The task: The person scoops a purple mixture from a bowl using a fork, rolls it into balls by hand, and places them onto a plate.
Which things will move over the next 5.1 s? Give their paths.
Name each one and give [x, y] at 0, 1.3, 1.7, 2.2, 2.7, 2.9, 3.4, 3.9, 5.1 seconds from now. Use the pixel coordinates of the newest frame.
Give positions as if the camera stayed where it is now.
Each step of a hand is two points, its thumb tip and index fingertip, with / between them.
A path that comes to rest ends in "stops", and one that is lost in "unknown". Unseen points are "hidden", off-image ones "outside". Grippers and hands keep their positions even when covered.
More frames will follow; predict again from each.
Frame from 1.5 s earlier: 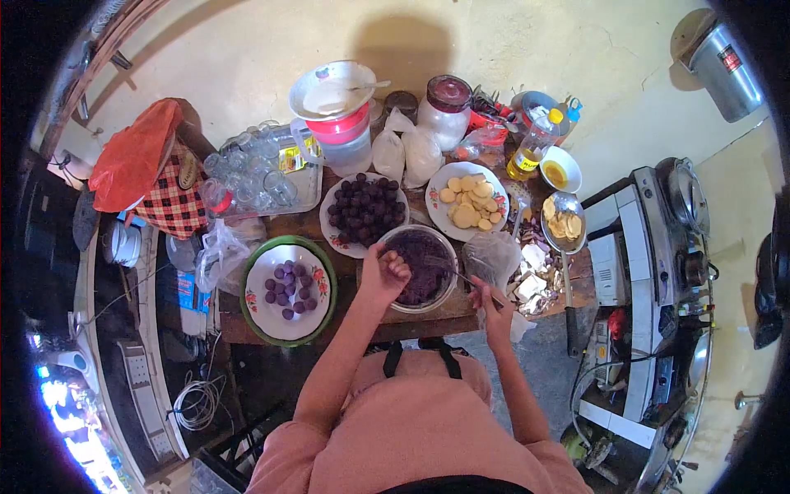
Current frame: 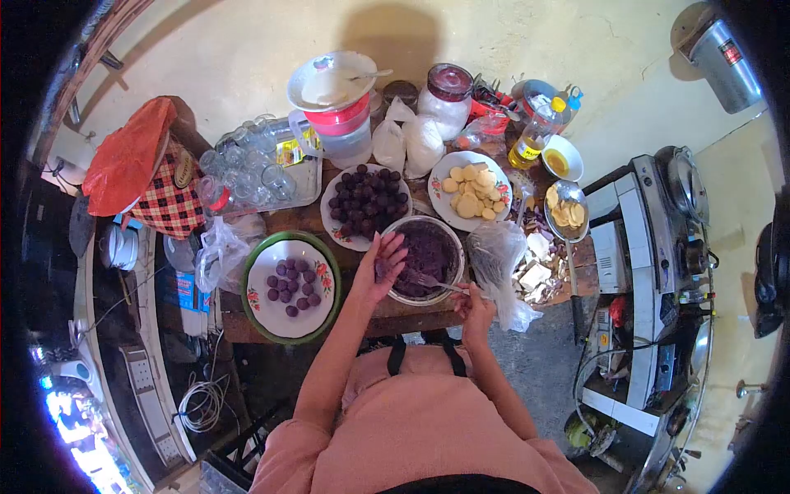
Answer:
metal fork: [439, 285] [466, 275] [450, 280] [458, 280] [468, 282] stops
purple dough ball: [383, 267] [401, 258] [399, 264] [414, 272] hidden hidden hidden hidden hidden
left hand: [373, 235]/[393, 236] [395, 224]/[391, 251] [390, 219]/[419, 213] [402, 228]/[428, 216] [386, 240]/[417, 232] [393, 237]/[431, 222] [398, 224]/[425, 219] [458, 271]/[434, 223] [396, 231]/[424, 225]
right hand: [474, 284]/[459, 286] [486, 299]/[476, 289] [463, 278]/[471, 264] [448, 261]/[455, 240] [467, 219]/[441, 225] [418, 254]/[416, 225] [461, 240]/[475, 200] [459, 233]/[442, 250] [442, 256]/[420, 231]

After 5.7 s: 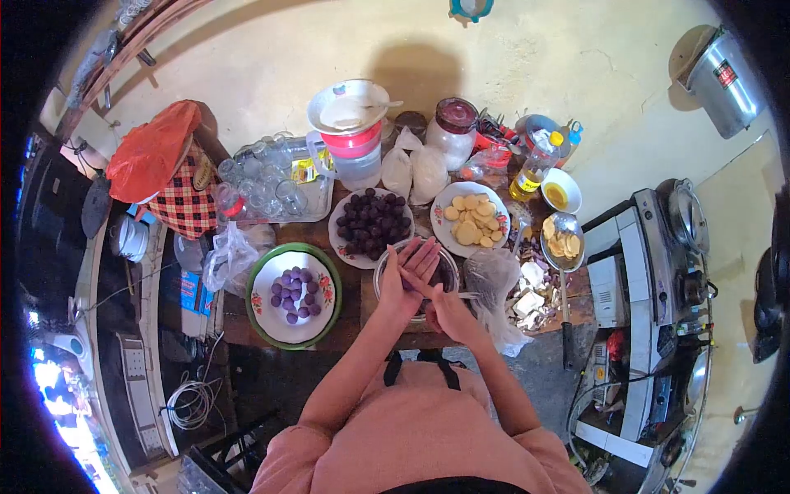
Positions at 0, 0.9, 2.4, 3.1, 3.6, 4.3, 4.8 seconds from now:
purple dough ball: [409, 282] hidden hidden [415, 289] [415, 287] [380, 289] [275, 301]
left hand: [389, 245]/[418, 240] [386, 254]/[416, 244] [399, 252]/[436, 242] [404, 248]/[441, 248] [407, 254]/[416, 270] [369, 257]/[379, 270] [276, 307]/[265, 301]
right hand: [430, 289]/[411, 275] [395, 279]/[397, 250] [400, 282]/[397, 237] [471, 246]/[439, 207] [480, 258]/[488, 211] [503, 249]/[482, 229] [488, 282]/[494, 268]

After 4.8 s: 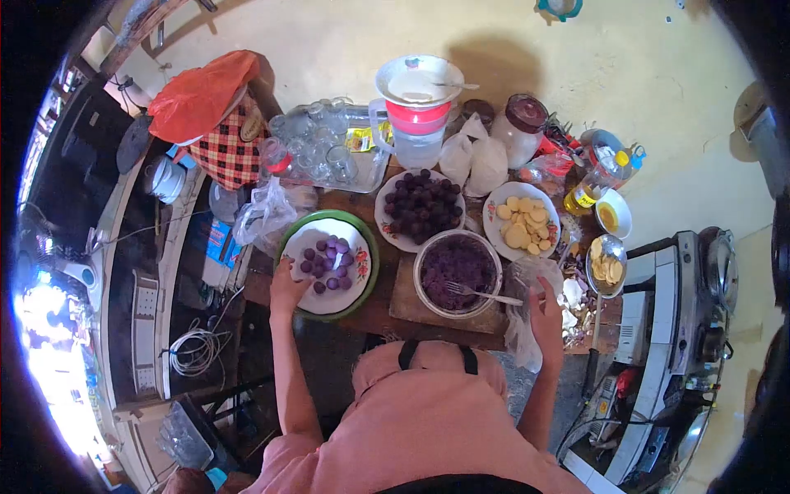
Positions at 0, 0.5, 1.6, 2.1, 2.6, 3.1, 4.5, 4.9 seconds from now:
metal fork: [481, 294] [476, 286] hidden [466, 287] [479, 301] [492, 295] [480, 300] [482, 285]
left hand: [305, 273]/[295, 264] [300, 258]/[296, 249] [419, 288]/[415, 274] [420, 287]/[409, 271] [421, 285]/[413, 272] [427, 252]/[421, 237] [454, 247]/[451, 258] [450, 246]/[447, 257]
right hand: [533, 291]/[540, 278] [502, 284]/[494, 284] [469, 290]/[470, 288] [461, 291]/[464, 279] [493, 306]/[486, 306] [526, 304]/[504, 301] [475, 352]/[480, 333] [512, 357]/[513, 339]

